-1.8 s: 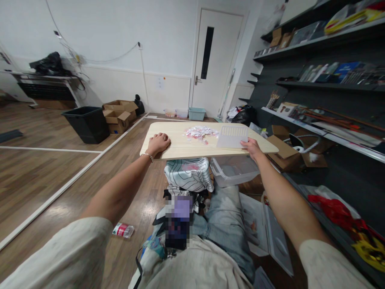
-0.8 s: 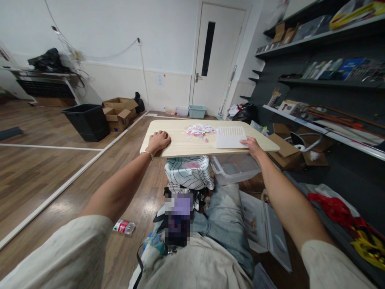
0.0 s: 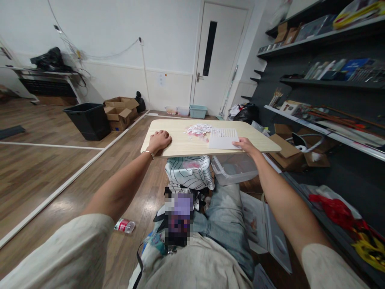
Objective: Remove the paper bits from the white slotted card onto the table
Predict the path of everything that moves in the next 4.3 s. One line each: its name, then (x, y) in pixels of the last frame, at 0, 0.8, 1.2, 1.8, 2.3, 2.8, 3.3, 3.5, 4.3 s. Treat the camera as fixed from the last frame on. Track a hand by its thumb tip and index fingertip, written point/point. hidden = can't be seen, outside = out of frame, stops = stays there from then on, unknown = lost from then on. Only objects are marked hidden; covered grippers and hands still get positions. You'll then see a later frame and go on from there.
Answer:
white slotted card: (224, 139) (226, 138) (227, 137) (221, 139) (224, 132) (218, 138) (216, 138) (215, 139) (215, 142)
right hand: (232, 143)/(232, 142) (233, 141)/(232, 139) (235, 139)/(234, 137) (229, 142)/(226, 140) (232, 135)/(230, 133) (228, 140)/(226, 137) (225, 140)/(224, 140) (224, 143)/(223, 143) (224, 145)/(223, 145)

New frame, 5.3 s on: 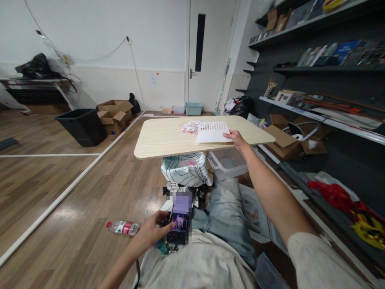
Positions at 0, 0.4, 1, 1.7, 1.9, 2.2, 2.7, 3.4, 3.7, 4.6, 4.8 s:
white slotted card: (214, 132) (214, 133) (216, 130) (219, 125) (222, 123) (220, 124) (219, 126) (219, 128) stops
left hand: (176, 222)/(170, 216) (177, 203)/(170, 217) (157, 137)/(155, 141) (163, 140)/(162, 139) stops
right hand: (222, 135)/(222, 134) (222, 135)/(222, 134) (223, 133)/(223, 132) (225, 130)/(226, 129) (226, 129)/(228, 129) (225, 129)/(227, 129) (225, 130)/(227, 129) (226, 131)/(228, 130) (227, 130)/(230, 130) (227, 132)/(229, 133) (227, 132)/(230, 133)

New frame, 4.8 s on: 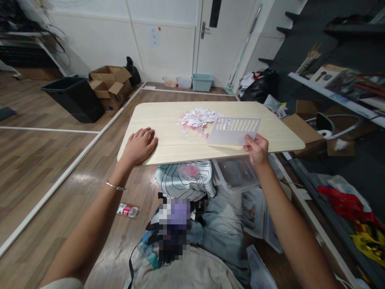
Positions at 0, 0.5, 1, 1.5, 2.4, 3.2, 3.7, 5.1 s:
white slotted card: (234, 131) (236, 130) (244, 128) (243, 134) (251, 129) (233, 132) (229, 129) (231, 120)
left hand: (156, 139)/(156, 134) (157, 143)/(159, 142) (185, 190)/(187, 184) (185, 187)/(193, 187) (176, 187)/(188, 186) (177, 187)/(187, 185) (182, 188)/(188, 185) (162, 120)/(164, 115)
right hand: (243, 136)/(245, 136) (246, 135)/(247, 134) (252, 135)/(253, 137) (253, 141)/(253, 147) (255, 141)/(255, 144) (241, 141)/(240, 144) (239, 137)/(237, 138) (240, 121)/(242, 122)

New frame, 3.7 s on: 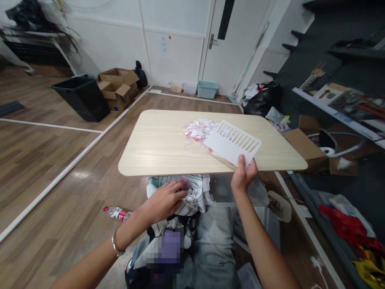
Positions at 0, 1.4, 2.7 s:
white slotted card: (233, 144) (235, 133) (234, 137)
left hand: (182, 200)/(187, 197) (166, 128)/(168, 123) (167, 128)/(168, 126)
right hand: (242, 153)/(240, 153) (244, 136)/(245, 137) (245, 139)/(245, 140)

